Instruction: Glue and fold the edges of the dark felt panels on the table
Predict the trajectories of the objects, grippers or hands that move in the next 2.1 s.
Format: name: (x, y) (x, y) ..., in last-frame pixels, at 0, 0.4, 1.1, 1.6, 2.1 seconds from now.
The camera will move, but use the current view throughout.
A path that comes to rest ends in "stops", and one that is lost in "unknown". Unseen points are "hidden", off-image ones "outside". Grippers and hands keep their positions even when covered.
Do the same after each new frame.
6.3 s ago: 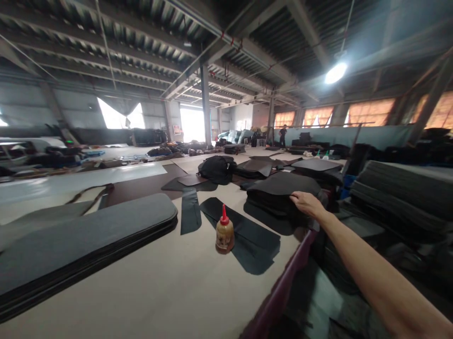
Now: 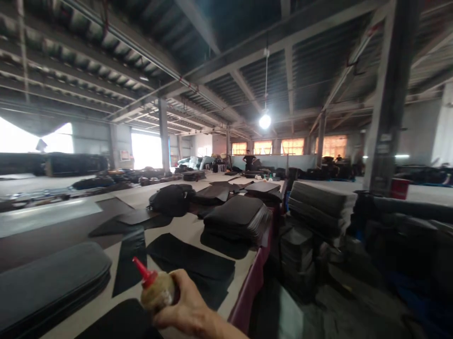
black rounded felt panel: (120, 323) outside outside hidden hidden

